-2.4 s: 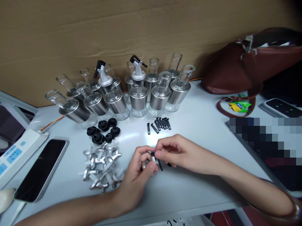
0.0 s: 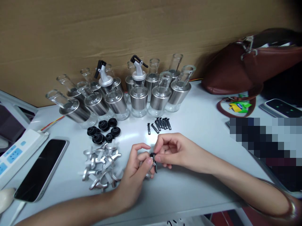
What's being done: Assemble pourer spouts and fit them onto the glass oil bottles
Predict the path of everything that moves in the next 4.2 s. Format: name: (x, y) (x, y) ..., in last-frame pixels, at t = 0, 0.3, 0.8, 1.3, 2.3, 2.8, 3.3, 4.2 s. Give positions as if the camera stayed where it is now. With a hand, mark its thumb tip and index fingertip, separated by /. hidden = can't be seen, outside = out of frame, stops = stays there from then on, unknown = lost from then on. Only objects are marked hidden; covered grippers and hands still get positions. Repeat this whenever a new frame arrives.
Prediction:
silver pourer spout with black stopper: (151, 164) (151, 164) (151, 165) (151, 165) (152, 170) (150, 172) (144, 177) (153, 95)
black spout lever: (154, 161) (155, 161) (156, 162) (155, 161) (156, 165) (156, 168) (151, 176) (164, 91)
glass oil bottle with steel sleeve: (160, 99) (160, 99) (160, 99) (160, 99) (160, 99) (160, 99) (160, 99) (156, 104)
left hand: (151, 155)/(147, 151) (152, 155)/(148, 152) (152, 156)/(148, 154) (153, 155)/(151, 158) (153, 156)/(149, 156) (149, 154)/(146, 155) (144, 152)/(144, 152) (143, 153)/(149, 156)
right hand: (151, 162)/(160, 156) (149, 160)/(155, 154) (151, 160)/(158, 156) (152, 168)/(158, 157) (155, 172)/(157, 164) (153, 177)/(156, 168) (149, 192)/(145, 178) (152, 92)/(153, 91)

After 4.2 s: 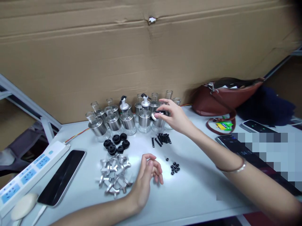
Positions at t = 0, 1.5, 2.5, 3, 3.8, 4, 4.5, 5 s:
silver pourer spout with black stopper: (156, 116) (172, 123) (166, 127) (164, 131) (157, 131) (166, 130) (174, 91) (161, 100)
black spout lever: (163, 113) (179, 117) (165, 118) (165, 122) (156, 121) (166, 118) (176, 81) (161, 94)
glass oil bottle with steel sleeve: (158, 122) (162, 169) (163, 168) (161, 174) (158, 168) (164, 166) (168, 115) (158, 117)
left hand: (151, 157)/(155, 162) (172, 200)/(166, 176) (172, 200)/(164, 171) (170, 194)/(167, 179) (171, 181)/(160, 162) (170, 182)/(157, 156) (159, 167)/(158, 161) (160, 169)/(158, 164)
right hand: (155, 114)/(156, 113) (176, 116)/(170, 121) (170, 123)/(160, 128) (167, 128)/(158, 132) (151, 142)/(153, 129) (163, 137)/(165, 126) (171, 98)/(174, 89) (158, 107)/(160, 95)

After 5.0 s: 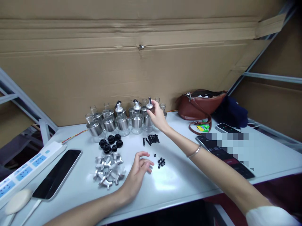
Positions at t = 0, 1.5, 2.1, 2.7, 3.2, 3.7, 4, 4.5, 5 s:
silver pourer spout body: hidden hidden (138, 141) (143, 154) stops
small black spout cap: (155, 155) (155, 155) (155, 155) (155, 155) (155, 156) (152, 149) (150, 148) (149, 143) (146, 144)
left hand: (147, 159)/(147, 157) (156, 180)/(141, 181) (142, 154)/(139, 156) (140, 150)/(145, 157) stops
right hand: (148, 111)/(149, 101) (120, 148)/(118, 150) (140, 145)/(138, 148) (153, 146)/(153, 150) (157, 155)/(155, 157) (153, 150)/(152, 149) (150, 151)/(153, 148) (149, 146)/(152, 145) (148, 144)/(143, 143)

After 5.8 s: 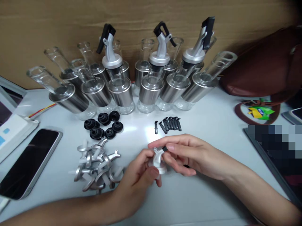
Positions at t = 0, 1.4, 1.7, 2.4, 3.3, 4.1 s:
silver pourer spout body: (158, 163) (184, 144) (185, 140) (168, 149) (163, 155) (160, 144)
black ribbed rubber stopper: (97, 133) hidden hidden (153, 149) (155, 151) (154, 144)
right hand: (163, 148)/(148, 149) (180, 128)/(183, 137) (181, 122)/(185, 134) (173, 153)/(176, 147) (164, 161)/(173, 156) (157, 153)/(153, 141)

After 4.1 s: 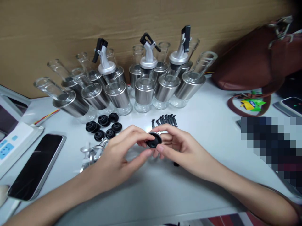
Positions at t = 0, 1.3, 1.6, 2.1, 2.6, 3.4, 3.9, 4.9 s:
silver pourer spout body: (155, 139) (151, 151) (152, 151) (152, 149) (151, 151) (151, 159) (155, 152) (151, 150)
black ribbed rubber stopper: (152, 141) (151, 155) (152, 155) (152, 154) (152, 157) (152, 165) (156, 162) (153, 160)
black spout lever: (153, 124) (153, 124) (153, 124) (153, 124) (153, 124) (153, 124) (153, 124) (157, 134)
left hand: (148, 148)/(153, 142) (147, 160)/(150, 144) (147, 162)/(150, 144) (148, 161)/(151, 141) (145, 166)/(151, 142) (144, 173)/(139, 162) (155, 168)/(151, 150) (153, 164)/(158, 151)
right hand: (153, 147)/(150, 137) (155, 166)/(146, 149) (158, 166)/(147, 150) (159, 164)/(147, 149) (159, 168)/(150, 153) (162, 174)/(154, 167) (163, 167)/(157, 156) (165, 136)/(164, 140)

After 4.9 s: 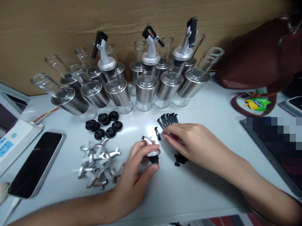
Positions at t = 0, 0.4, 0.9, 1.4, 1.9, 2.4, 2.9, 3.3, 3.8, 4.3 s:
silver pourer spout body: (152, 149) (153, 153) (156, 154) (155, 154) (154, 154) (154, 155) (151, 157) (151, 158) (151, 156) (150, 153)
small black spout cap: (143, 137) (146, 139) (148, 141) (147, 140) (147, 139) (146, 140) (143, 144) (143, 146) (141, 143) (141, 140)
black ribbed rubber stopper: (154, 159) (155, 163) (158, 165) (157, 164) (156, 164) (155, 166) (153, 168) (154, 169) (154, 166) (153, 163)
black spout lever: (158, 133) (158, 134) (154, 137) (154, 138) (153, 138) (153, 140) (149, 144) (150, 147) (150, 146) (150, 142)
left hand: (154, 163)/(159, 150) (157, 167)/(161, 155) (158, 170)/(163, 156) (157, 168)/(162, 155) (155, 169)/(159, 154) (155, 169)/(158, 155) (153, 171)/(156, 157) (154, 174)/(156, 159) (153, 170)/(154, 155) (152, 168)/(154, 152)
right hand: (166, 135)/(165, 139) (167, 138)/(166, 140) (163, 138)/(156, 139) (162, 140)/(156, 143) (161, 142)/(156, 144) (159, 145)/(160, 147) (148, 170)/(160, 154) (147, 168)/(164, 160) (154, 150)/(155, 150) (157, 146)/(160, 150)

